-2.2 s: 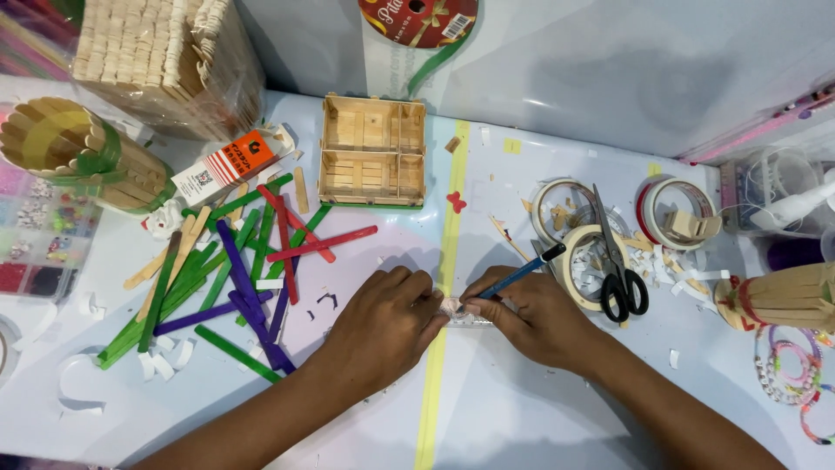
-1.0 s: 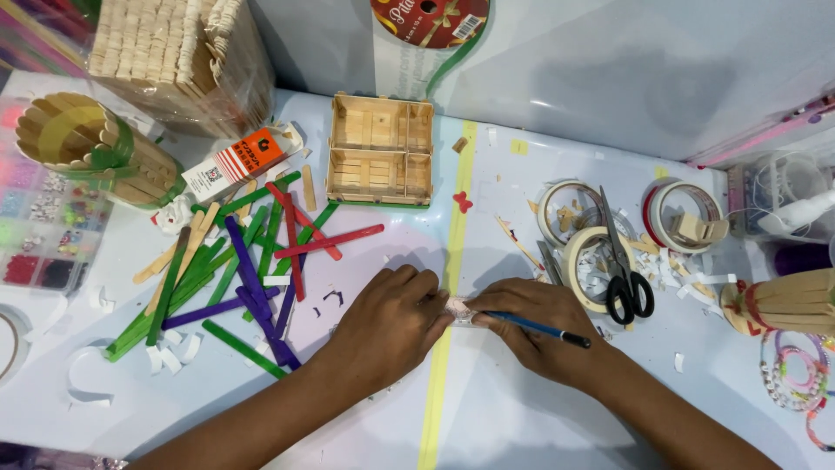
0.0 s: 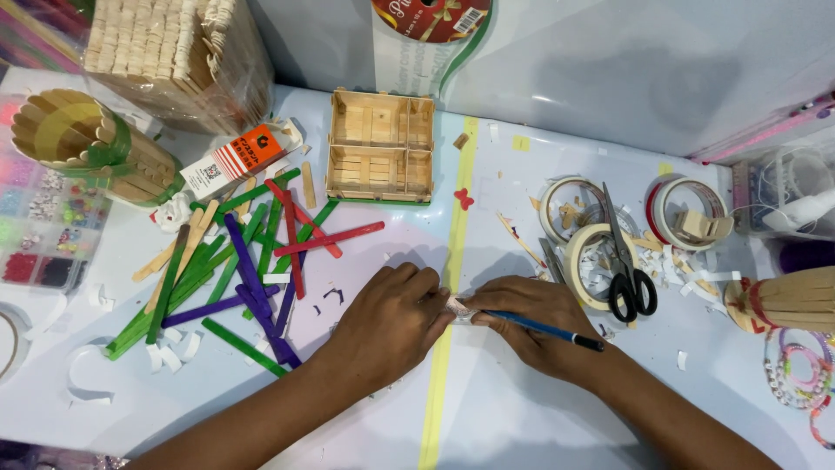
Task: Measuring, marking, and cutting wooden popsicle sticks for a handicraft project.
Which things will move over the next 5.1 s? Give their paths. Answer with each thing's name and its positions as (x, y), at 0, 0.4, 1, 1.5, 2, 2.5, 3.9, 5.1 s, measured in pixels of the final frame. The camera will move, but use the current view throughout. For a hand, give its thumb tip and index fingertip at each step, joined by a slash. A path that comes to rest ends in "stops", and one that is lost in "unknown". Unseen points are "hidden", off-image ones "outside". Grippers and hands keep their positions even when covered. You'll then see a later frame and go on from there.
blue pencil: (540, 328) (538, 304) (530, 324) (515, 300) (513, 264) (522, 280) (576, 285) (533, 321)
clear plastic ruler: (462, 319) (462, 318) (462, 319) (462, 319) (462, 317) (464, 316) (550, 260) (535, 243)
pale pink popsicle stick: (457, 305) (457, 304) (457, 304) (457, 303) (456, 304) (459, 303) (438, 300) (425, 275)
left hand: (450, 313)/(441, 298) (451, 312)/(441, 299) (452, 311)/(440, 300) (450, 312)/(440, 299) (448, 313)/(440, 299) (450, 312)/(441, 297) (410, 315)/(415, 297) (388, 285)/(397, 272)
right hand: (477, 320)/(464, 300) (480, 319)/(465, 306) (478, 317)/(467, 303) (475, 307)/(471, 300) (469, 296)/(472, 308) (472, 296)/(461, 295) (580, 276)/(576, 248) (546, 244)/(556, 235)

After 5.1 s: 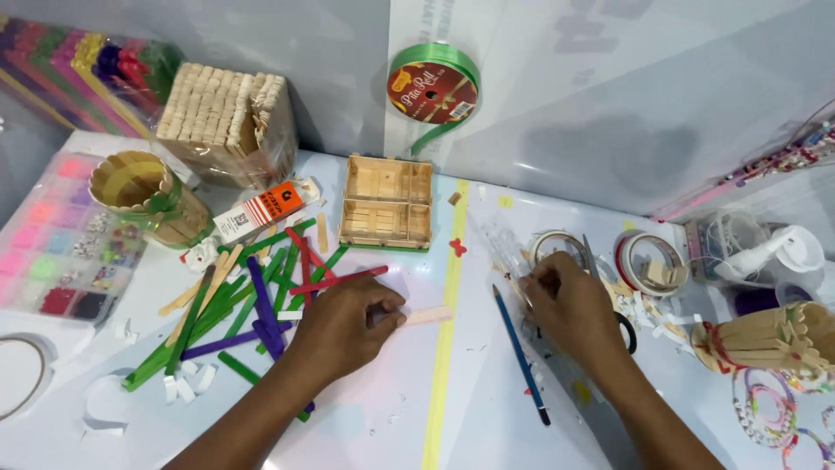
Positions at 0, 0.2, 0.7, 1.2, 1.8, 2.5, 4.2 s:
blue pencil: (521, 355) (521, 355) (520, 350) (323, 247) outside (45, 156) hidden
clear plastic ruler: (519, 285) (527, 300) (509, 316) (328, 234) outside outside (11, 132)
left hand: (391, 319)/(399, 308) (379, 296)/(393, 285) (371, 280)/(383, 267) (304, 236)/(356, 227) outside outside/(24, 81) (40, 114)/(10, 93)
right hand: (528, 285)/(537, 278) (541, 297)/(531, 293) (507, 339)/(522, 346) (339, 271)/(338, 261) (354, 344)/(360, 301) (463, 336)/(454, 298) unknown

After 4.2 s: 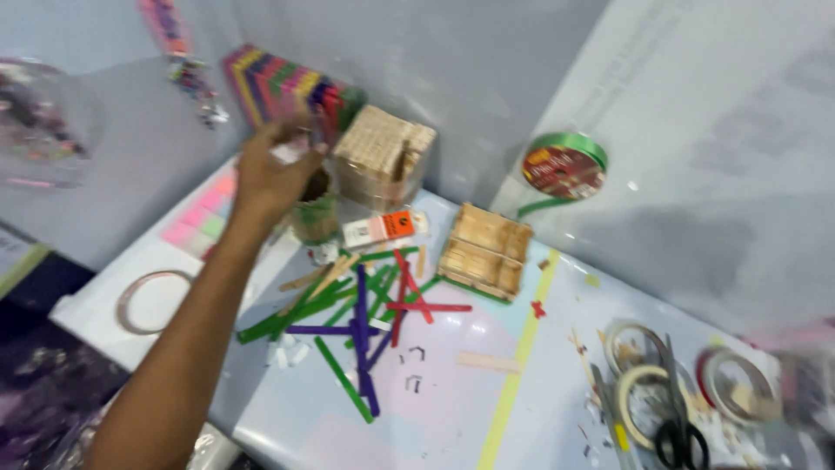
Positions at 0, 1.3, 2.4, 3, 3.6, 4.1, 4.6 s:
clear plastic ruler: (295, 150) (337, 160) stops
pale pink popsicle stick: (489, 362) (509, 378) (525, 369) (526, 379) (524, 380) (521, 384) (518, 384)
black-handled scissors: (678, 415) (723, 433) (578, 427) (572, 420) (572, 423) (565, 424) (561, 422)
left hand: (323, 145)/(308, 128) (512, 384)/(505, 380) (530, 371)/(530, 367) (534, 383)/(535, 378) (534, 386)/(537, 383) (532, 386)/(531, 391) (530, 384)/(529, 391)

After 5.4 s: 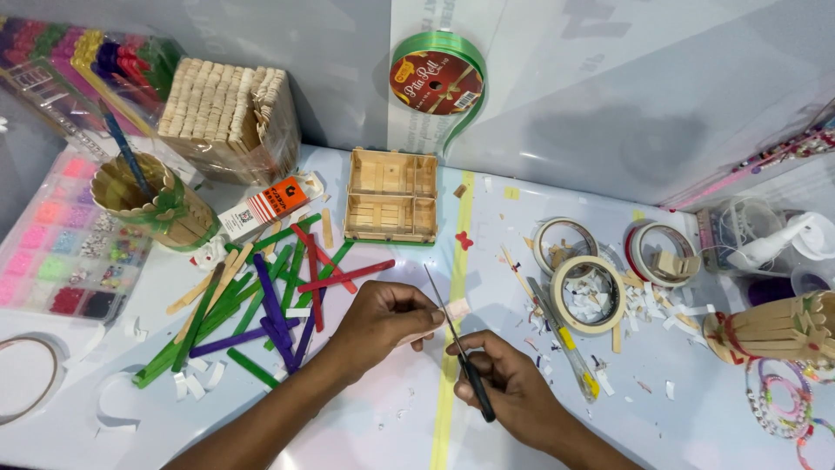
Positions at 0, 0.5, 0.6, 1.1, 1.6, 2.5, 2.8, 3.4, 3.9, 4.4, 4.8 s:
pale pink popsicle stick: (437, 320) (436, 327) (436, 328) (420, 307) (429, 307) (443, 310) stops
black-handled scissors: (461, 350) (460, 353) (458, 354) (473, 338) (465, 350) (462, 350) (460, 349) (460, 350) (459, 351) (455, 347) (453, 348)
left hand: (445, 318)/(442, 325) (447, 323)/(444, 330) (444, 324)/(444, 330) (432, 307)/(433, 302) (437, 306)/(434, 268) (448, 318)/(433, 258) (446, 317)/(430, 257) (440, 312)/(427, 256) (441, 312)/(428, 262) stops
right hand: (456, 381)/(446, 355) (450, 379)/(444, 361) (448, 379)/(443, 365) (463, 363)/(457, 350) (453, 376)/(445, 359) (451, 379)/(445, 362) (449, 381)/(445, 364) (448, 382)/(445, 366) (447, 384)/(445, 367) (444, 370)/(438, 361) (441, 374)/(438, 365)

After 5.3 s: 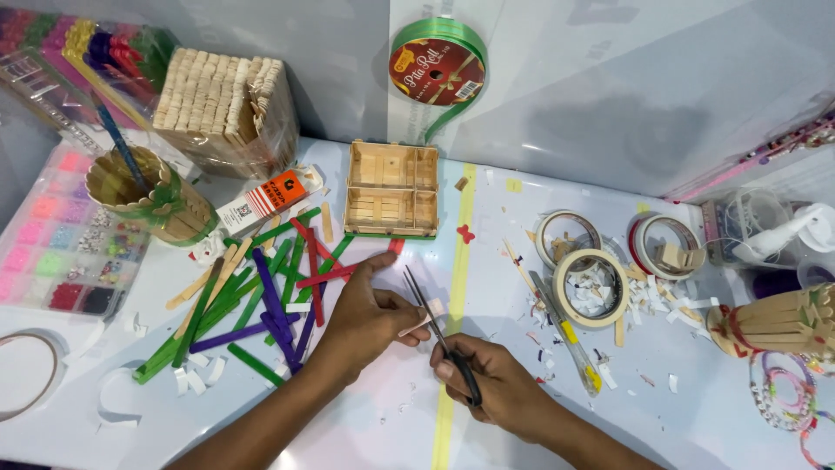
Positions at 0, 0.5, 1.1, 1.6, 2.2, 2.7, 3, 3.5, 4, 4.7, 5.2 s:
pale pink popsicle stick: (424, 316) (416, 324) (425, 291) (433, 293) (442, 301) (443, 301) (444, 300) (440, 300) (439, 308) (425, 313) (416, 282)
black-handled scissors: (442, 342) (444, 343) (463, 338) (459, 344) (456, 345) (456, 346) (456, 343) (453, 342) (452, 345) (444, 339) (488, 316)
left hand: (427, 313)/(396, 261) (427, 313)/(397, 302) (421, 295)/(419, 283) (429, 297)/(427, 292) (435, 304)/(432, 300) (436, 303)/(437, 310) (439, 303)/(439, 307) (435, 302)/(434, 306) (436, 307)/(434, 315) (431, 307)/(428, 317) (416, 284)/(423, 280)
right hand: (436, 363)/(434, 370) (436, 364)/(441, 372) (449, 363)/(444, 351) (446, 367)/(439, 360) (443, 368)/(437, 360) (443, 370)/(438, 362) (445, 369)/(443, 362) (440, 372)/(439, 365) (441, 368)/(436, 364) (432, 363)/(438, 368) (468, 346)/(478, 325)

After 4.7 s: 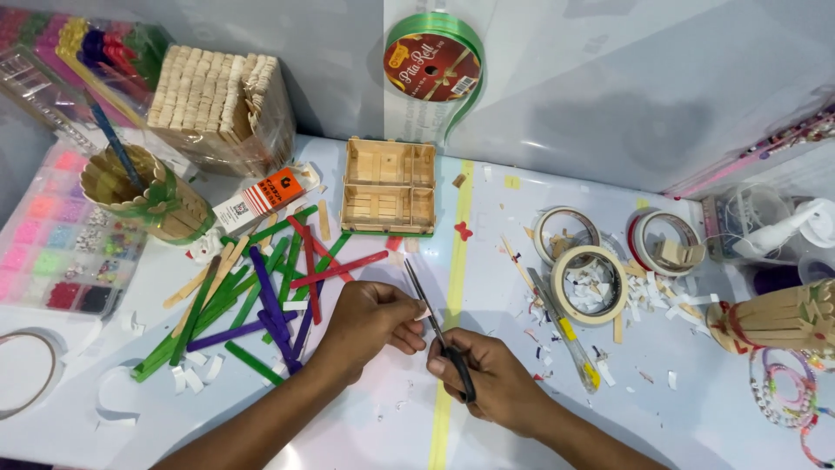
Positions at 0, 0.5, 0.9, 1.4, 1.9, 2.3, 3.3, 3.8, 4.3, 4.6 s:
pale pink popsicle stick: (421, 311) (412, 280) (418, 276) (436, 291) (434, 292) (414, 274) (413, 277) (429, 292) stops
black-handled scissors: (440, 337) (484, 314) (492, 332) (483, 345) (483, 345) (483, 345) (491, 319) (451, 339) (442, 335) (440, 331)
left hand: (428, 305)/(425, 315) (412, 282)/(420, 277) (414, 279)/(420, 273) (432, 296)/(435, 292) (428, 300)/(433, 304) (414, 280)/(417, 284) (416, 282)/(417, 289) (430, 298)/(434, 304) stops
right hand: (429, 361)/(435, 366) (464, 343)/(475, 323) (481, 372)/(508, 350) (453, 297)/(447, 294) (447, 286)/(442, 292) (494, 332)/(499, 295) (497, 355)/(500, 317) (445, 368)/(440, 337) (439, 368)/(430, 336) (438, 366)/(430, 334)

